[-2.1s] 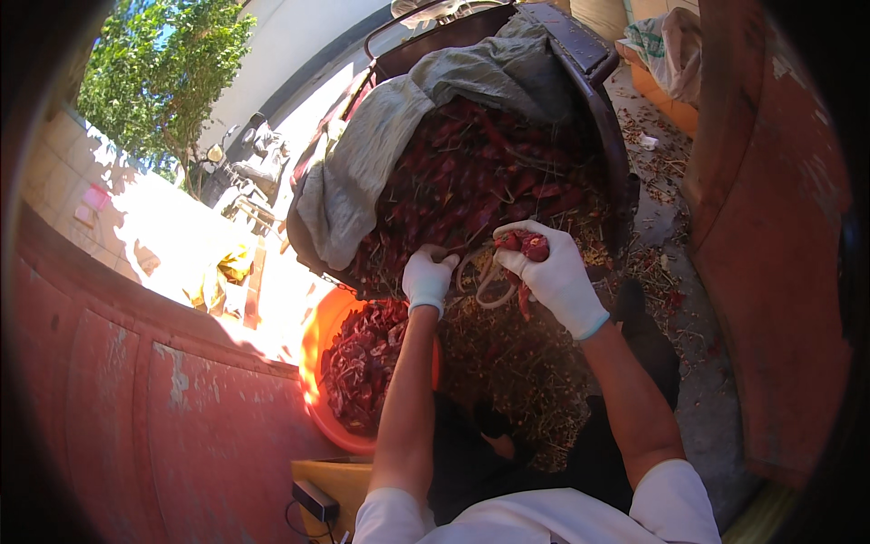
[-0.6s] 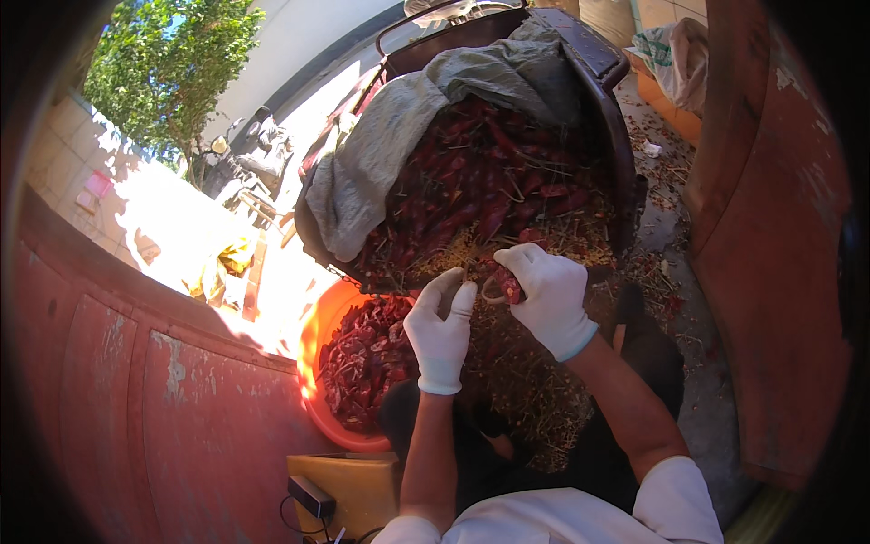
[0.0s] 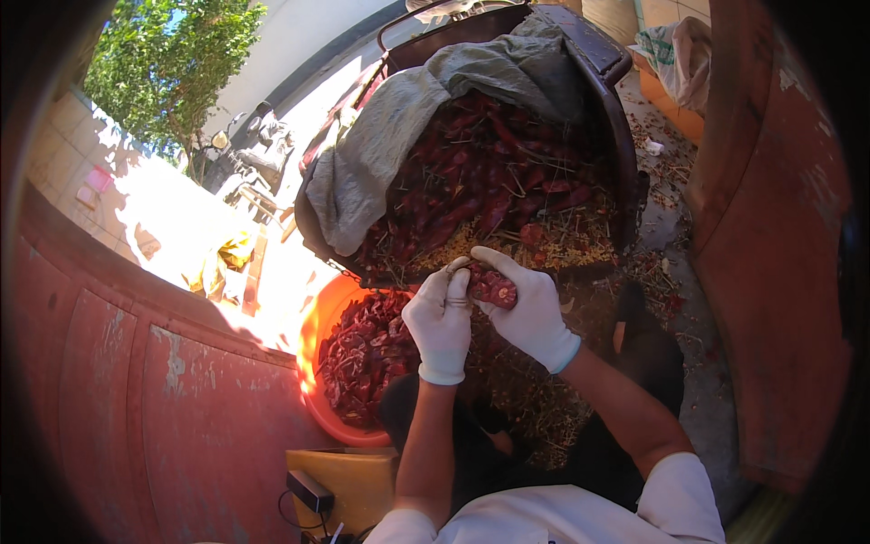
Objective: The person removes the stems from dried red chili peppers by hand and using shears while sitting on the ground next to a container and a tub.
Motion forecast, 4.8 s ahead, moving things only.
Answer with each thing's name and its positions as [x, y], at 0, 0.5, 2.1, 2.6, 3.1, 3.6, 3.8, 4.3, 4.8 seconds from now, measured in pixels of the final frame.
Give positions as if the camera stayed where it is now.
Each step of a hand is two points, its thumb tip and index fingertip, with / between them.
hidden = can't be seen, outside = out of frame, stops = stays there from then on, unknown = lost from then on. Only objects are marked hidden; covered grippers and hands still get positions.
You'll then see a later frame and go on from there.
bunch of dried red chili peppers: [489, 286] [492, 282] [560, 223] [566, 218] [558, 222] [554, 225] [556, 230] [560, 220] [549, 236]
shears with pink handles: hidden hidden [499, 273] [498, 290] [480, 292] [485, 316] [463, 327] [495, 343] [471, 355]
left hand: [465, 272]/[464, 266] [456, 266]/[453, 271] [491, 293]/[475, 262] [508, 320]/[506, 285] [512, 319]/[481, 280] [513, 325]/[508, 305] [485, 330]/[486, 311] [518, 351]/[512, 332] [490, 356]/[484, 333]
right hand: [487, 298]/[479, 252] [493, 285]/[489, 256] [541, 216]/[546, 209] [546, 215]/[549, 207] [538, 227]/[544, 212] [538, 234]/[543, 214] [548, 235]/[551, 217] [538, 227]/[542, 207] [546, 246]/[548, 222]

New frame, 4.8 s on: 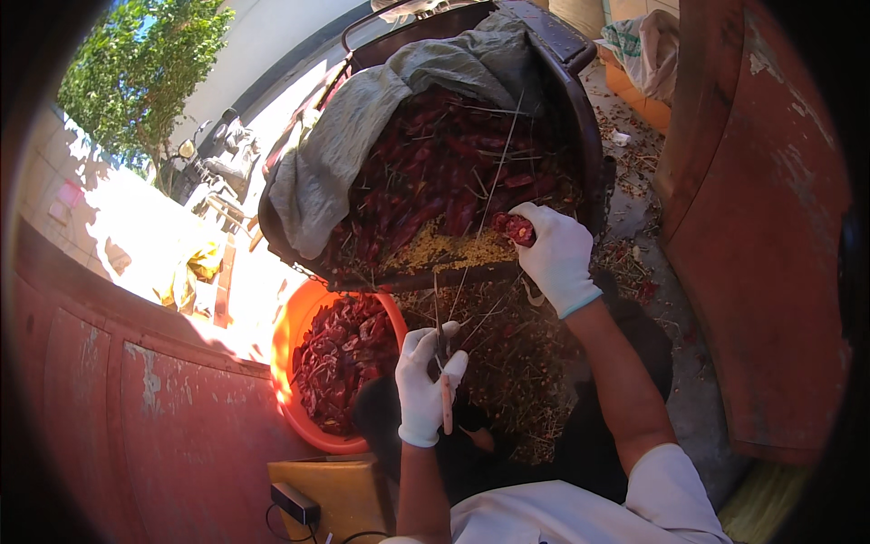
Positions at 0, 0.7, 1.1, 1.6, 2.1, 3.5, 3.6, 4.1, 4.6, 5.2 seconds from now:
bunch of dried red chili peppers: [514, 228] [505, 239] [503, 246] [491, 263] [479, 264] [488, 272] [489, 271] [483, 272] [487, 281] [488, 280]
shears with pink handles: [442, 354] [467, 311] [460, 317] [464, 322] [470, 333] [462, 298] [462, 300] [455, 313] [458, 317] [463, 320]
left hand: [461, 353]/[453, 331] [462, 327]/[461, 295] [452, 334]/[454, 301] [469, 343]/[467, 313] [497, 351]/[494, 327] [453, 309]/[451, 274] [452, 310]/[452, 276] [450, 326]/[447, 295] [449, 328]/[450, 299] [457, 342]/[456, 310]
right hand: [512, 238]/[513, 214] [494, 251]/[492, 224] [513, 257]/[495, 229] [487, 273]/[479, 250] [468, 272]/[463, 266] [480, 282]/[477, 268] [479, 283]/[477, 266] [478, 287]/[476, 267] [477, 305]/[482, 287] [478, 306]/[481, 283]

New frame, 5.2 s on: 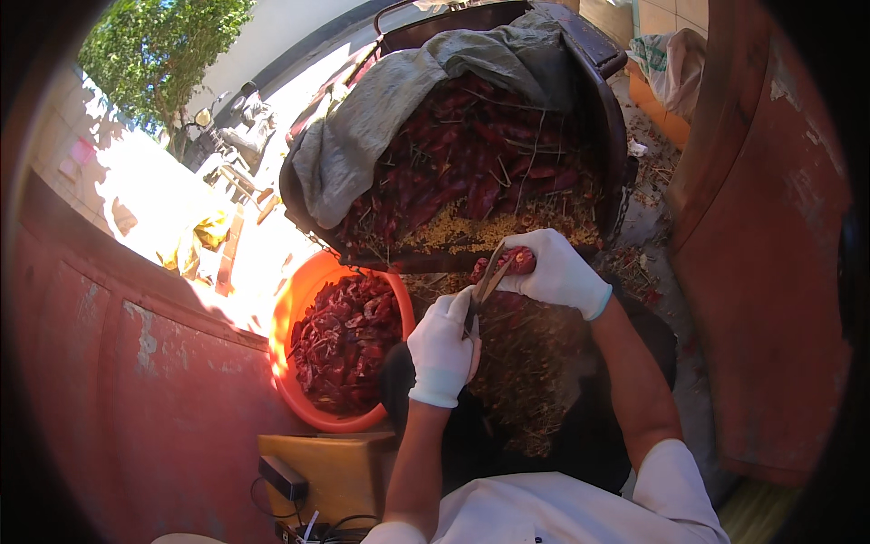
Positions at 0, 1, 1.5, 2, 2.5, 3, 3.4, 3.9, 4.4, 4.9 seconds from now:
bunch of dried red chili peppers: [506, 262] [529, 293] [528, 292] [523, 292] [528, 287] [522, 303] [509, 300] [505, 305] [505, 307] [502, 293]
shears with pink handles: [476, 301] [492, 349] [492, 351] [487, 351] [490, 353] [492, 355] [471, 344] [473, 316] [475, 314] [489, 329]
left hand: [468, 323]/[470, 290] [496, 363]/[486, 335] [493, 367]/[486, 345] [490, 368]/[480, 345] [493, 371]/[485, 349] [501, 371]/[489, 348] [490, 347]/[483, 333] [490, 314]/[478, 302] [495, 315]/[485, 302] [514, 330]/[511, 327]
right hand: [493, 286]/[498, 265] [525, 311]/[521, 293] [521, 305]/[521, 283] [518, 304]/[518, 283] [521, 303]/[523, 283] [515, 320]/[519, 309] [490, 312]/[497, 302] [504, 307]/[491, 291] [503, 307]/[496, 295] [497, 301]/[500, 285]

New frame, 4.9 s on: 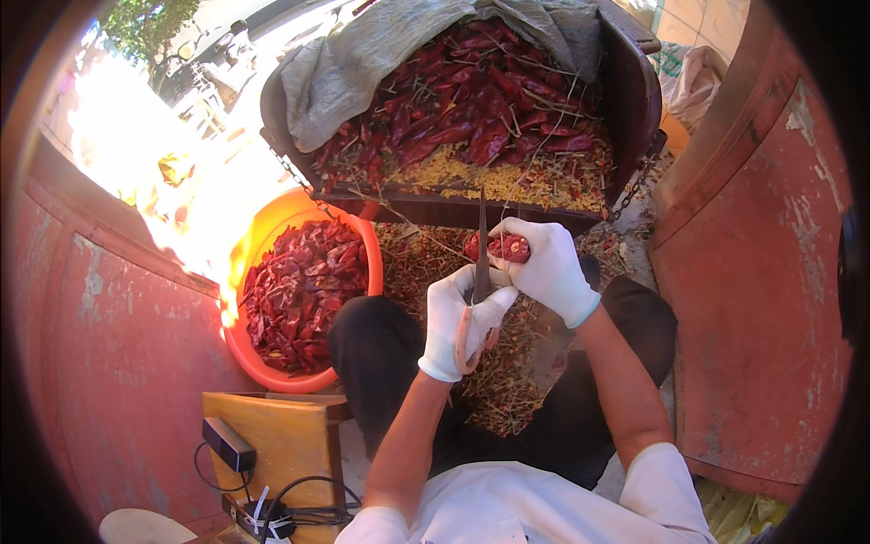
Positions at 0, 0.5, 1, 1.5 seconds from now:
bunch of dried red chili peppers: [499, 248] [536, 225] [532, 245] [550, 224]
shears with pink handles: [481, 286] [420, 286] [471, 300] [454, 294]
left hand: [510, 290]/[505, 286] [431, 274]/[444, 270] [460, 298]/[493, 292] [474, 308]/[473, 278]
right hand: [492, 256]/[497, 239] [520, 231]/[528, 219] [524, 252]/[513, 211] [530, 228]/[524, 205]

